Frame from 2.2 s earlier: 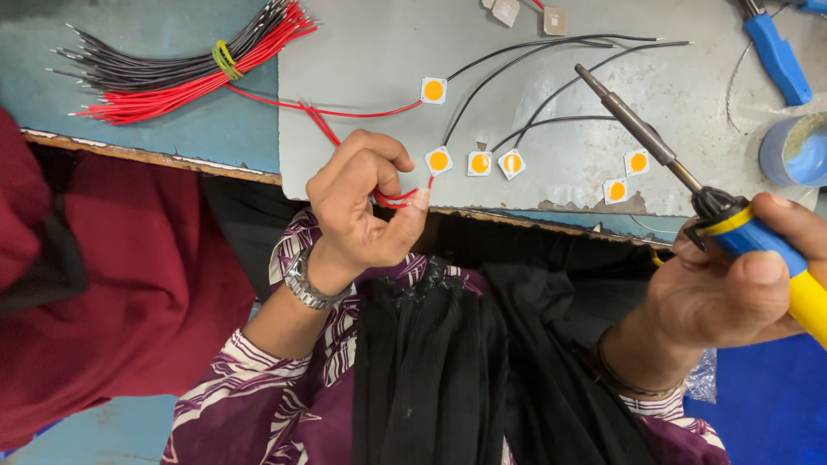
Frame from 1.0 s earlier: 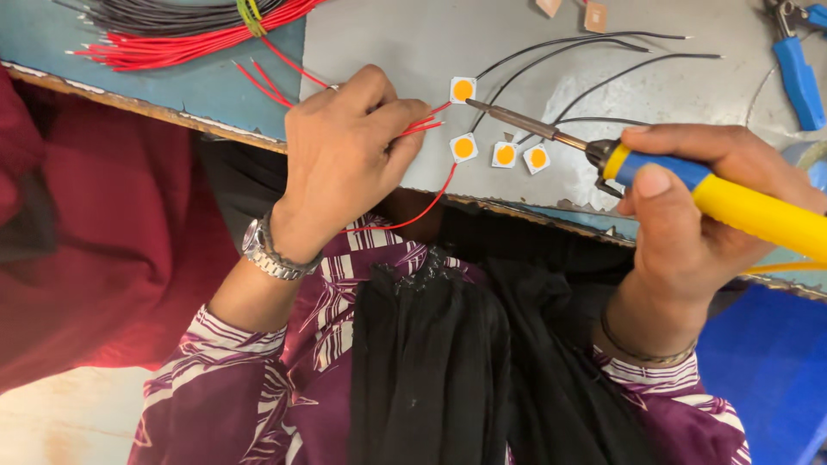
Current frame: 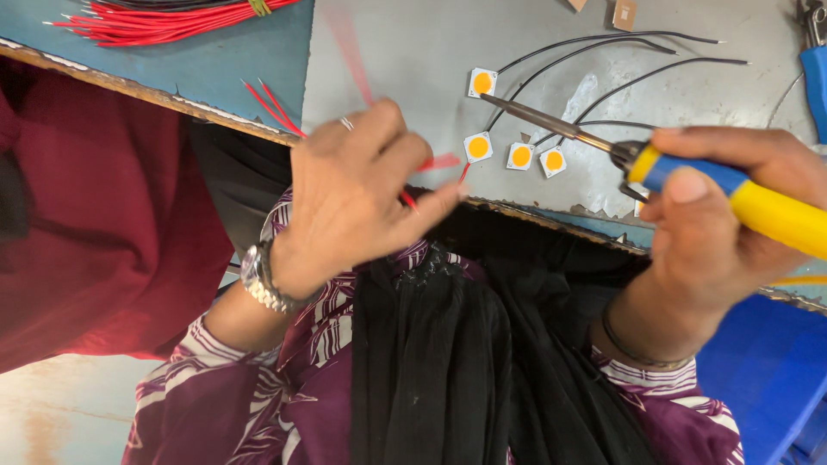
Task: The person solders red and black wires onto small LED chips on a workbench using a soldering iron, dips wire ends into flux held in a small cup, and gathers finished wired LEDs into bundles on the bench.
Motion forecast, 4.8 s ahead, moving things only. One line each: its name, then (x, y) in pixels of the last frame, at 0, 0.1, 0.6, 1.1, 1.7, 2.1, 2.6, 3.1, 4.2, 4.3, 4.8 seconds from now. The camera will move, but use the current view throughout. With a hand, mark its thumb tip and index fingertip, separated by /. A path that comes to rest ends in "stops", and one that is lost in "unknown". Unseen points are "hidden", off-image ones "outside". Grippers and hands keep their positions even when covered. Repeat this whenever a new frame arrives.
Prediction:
blue and yellow soldering iron: (653, 168) (674, 184) (620, 225) (635, 224) (752, 200) (750, 206) (819, 233) (808, 248) (807, 234) (807, 233) (781, 266)
small bunch of red wires: (368, 161) (368, 178) (368, 184) (374, 187) (325, 93) (278, 76) (489, 68) (502, 112) (438, 82) (435, 108) (426, 162)
single red wire: (367, 101) (395, 124) (396, 136) (393, 140) (359, 38) hidden hidden hidden hidden hidden hidden
single red wire: (457, 189) (457, 189) (430, 197) (424, 198) hidden hidden hidden hidden hidden hidden hidden
square yellow LED chip: (482, 83) (482, 83) (482, 83) (482, 83) (482, 83) (482, 83) (482, 83) (482, 83) (615, 99) (578, 111) (584, 107)
square yellow LED chip: (478, 147) (478, 147) (478, 147) (478, 147) (478, 147) (478, 147) (478, 147) (478, 147) (676, 86) (622, 100) (623, 92)
square yellow LED chip: (521, 156) (521, 156) (521, 156) (521, 156) (521, 156) (521, 156) (521, 156) (492, 137) (580, 113) (554, 120) (562, 148)
square yellow LED chip: (553, 161) (553, 161) (553, 161) (553, 161) (553, 161) (553, 161) (553, 161) (525, 138) (573, 103) (544, 117) (557, 135)
single black wire: (601, 36) (601, 36) (601, 36) (601, 36) (601, 36) (601, 36) (601, 36) (601, 36) hidden hidden (474, 120)
single black wire: (563, 58) (563, 58) (563, 58) (563, 58) (563, 58) (563, 58) (563, 58) (563, 58) hidden hidden (484, 126)
single black wire: (620, 123) (620, 123) (620, 123) (620, 123) (620, 123) (620, 123) (620, 123) (615, 95) hidden hidden (444, 131)
single black wire: (636, 80) (636, 80) (636, 80) (636, 80) (636, 80) (636, 80) (636, 80) (616, 77) hidden hidden (447, 104)
pair of LED chips with red wires: hidden hidden hidden hidden hidden hidden hidden hidden (520, 54) (501, 59) (501, 59)
left hand: (452, 186)/(410, 165) (462, 217)/(421, 181) (446, 195)/(421, 191) (427, 206)/(412, 197) (375, 64)/(386, 57) (282, 14)/(294, 3) (494, 44)/(544, 43) (496, 83)/(546, 93) (495, 107)/(500, 89) (481, 119)/(487, 104) (478, 157)/(508, 136)
right hand: (694, 165)/(683, 149) (714, 181)/(699, 164) (635, 226)/(637, 203) (672, 230)/(690, 201) (784, 247)/(789, 189) (779, 255)/(788, 195) (825, 294)/(770, 241) (809, 305)/(766, 263) (816, 311)/(754, 262) (812, 303)/(745, 263) (807, 319)/(739, 273)

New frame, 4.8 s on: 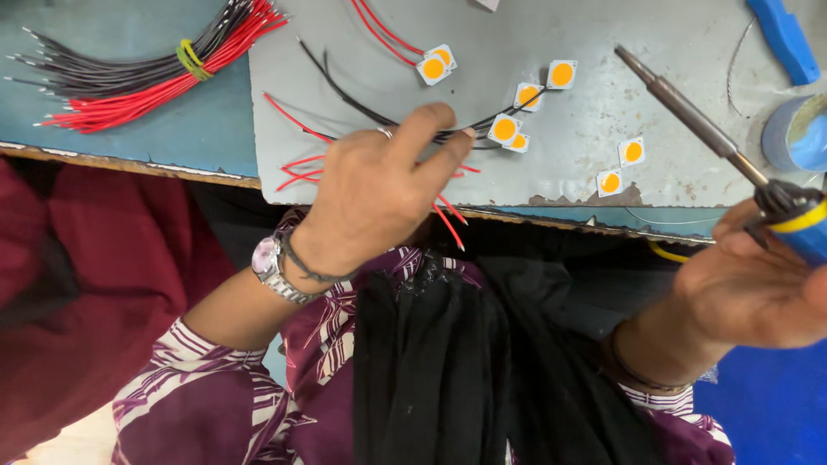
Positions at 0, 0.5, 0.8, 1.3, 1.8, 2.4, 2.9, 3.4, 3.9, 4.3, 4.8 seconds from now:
blue and yellow soldering iron: (801, 225) (735, 245) (682, 231) (667, 227) (694, 232) (655, 194) (688, 203) (747, 195) (715, 154) (707, 143) (717, 161)
small bunch of red wires: (381, 178) (384, 184) (383, 184) (382, 183) (375, 185) (372, 151) (362, 153) (396, 123) (390, 133) (388, 133) (381, 137)
single black wire: (420, 129) (419, 127) (419, 127) (419, 127) (419, 127) hidden hidden hidden hidden hidden (475, 118)
single black wire: (433, 133) (439, 130) (439, 130) (439, 130) (439, 130) (439, 130) (439, 130) (455, 126) (469, 120) (470, 119) (462, 110)
single black wire: (381, 120) (379, 100) (379, 100) (379, 100) (379, 100) (378, 101) (366, 106) (383, 59) stops
left hand: (434, 165)/(458, 139) (460, 192)/(463, 174) (460, 191)/(460, 178) (460, 193)/(460, 178) (447, 184)/(445, 172) (433, 144)/(444, 127) (422, 142)/(427, 127) (459, 125)/(459, 96) (444, 133)/(449, 122) (443, 136)/(448, 122) (455, 116)/(437, 112)
right hand: outside/(756, 239) (807, 279)/(759, 235) (732, 243)/(718, 219) (704, 231)/(699, 213) (742, 236)/(724, 207) (696, 192)/(682, 182) (738, 199)/(717, 182) (809, 210)/(774, 182) (766, 158)/(744, 143) (753, 144)/(733, 134) (770, 162)/(744, 148)

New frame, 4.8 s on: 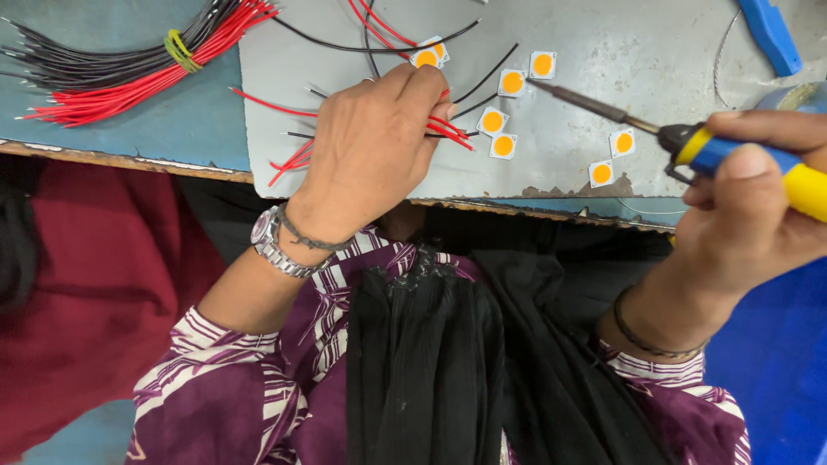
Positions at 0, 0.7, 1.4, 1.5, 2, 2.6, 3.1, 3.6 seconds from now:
blue and yellow soldering iron: (703, 150) (652, 146) (663, 152) (654, 147) (656, 148) (656, 147) (651, 145) (745, 156)
small bunch of red wires: (375, 129) (372, 132) (353, 146) (353, 146) (350, 144) (345, 144) (340, 143) (324, 153)
single black wire: (468, 110) (464, 109) (455, 119) (453, 120) (453, 118) (447, 123) (443, 122) (419, 148)
single black wire: (455, 102) (452, 108) (439, 126) (438, 126) (436, 125) (432, 128) (424, 127) (413, 149)
single black wire: (384, 138) (382, 141) (366, 153) (366, 153) (365, 152) (358, 154) (353, 153) hidden
left hand: (448, 108)/(431, 104) (446, 109)/(426, 105) (431, 129)/(407, 120) (433, 129)/(408, 119) (425, 125)/(407, 120) (411, 132)/(406, 118) (403, 132)/(396, 119) (388, 155)/(375, 142)
right hand: (753, 150)/(729, 137) (682, 133)/(672, 127) (707, 147)/(691, 139) (691, 143)/(678, 136) (690, 142)/(678, 142) (692, 141)/(682, 143) (680, 136)/(672, 132) (801, 173)/(754, 151)

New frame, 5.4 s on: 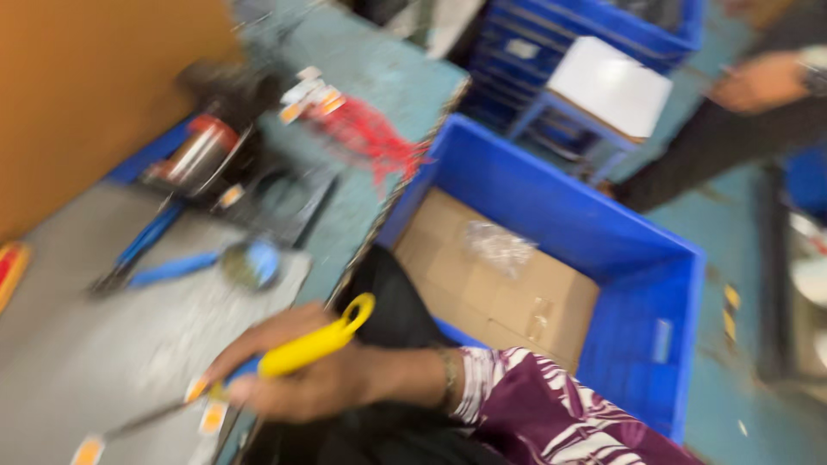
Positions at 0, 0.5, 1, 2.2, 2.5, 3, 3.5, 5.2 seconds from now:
blue and yellow soldering iron: (239, 378) (255, 334) (467, 71) hidden hidden hidden hidden hidden
right hand: (239, 401)/(226, 387) (272, 351)/(255, 326) (488, 65)/(474, 57) outside outside outside outside (46, 421)/(44, 425)

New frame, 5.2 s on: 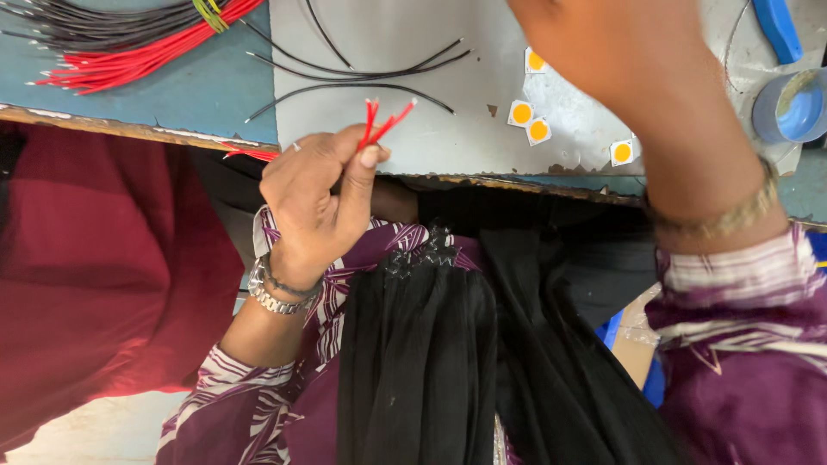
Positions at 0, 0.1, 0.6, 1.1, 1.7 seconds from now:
small bunch of red wires: (323, 152) (323, 143) (365, 71) (406, 116) (415, 132)
left hand: (371, 138)/(371, 132) (368, 130)/(368, 122) (420, 76)/(440, 42) (469, 117)/(462, 108) (472, 141)/(481, 121)
right hand: (571, 30)/(575, 32) (586, 85)/(590, 79) (699, 210)/(717, 210) (608, 167)/(615, 156) (517, 135)/(548, 86)

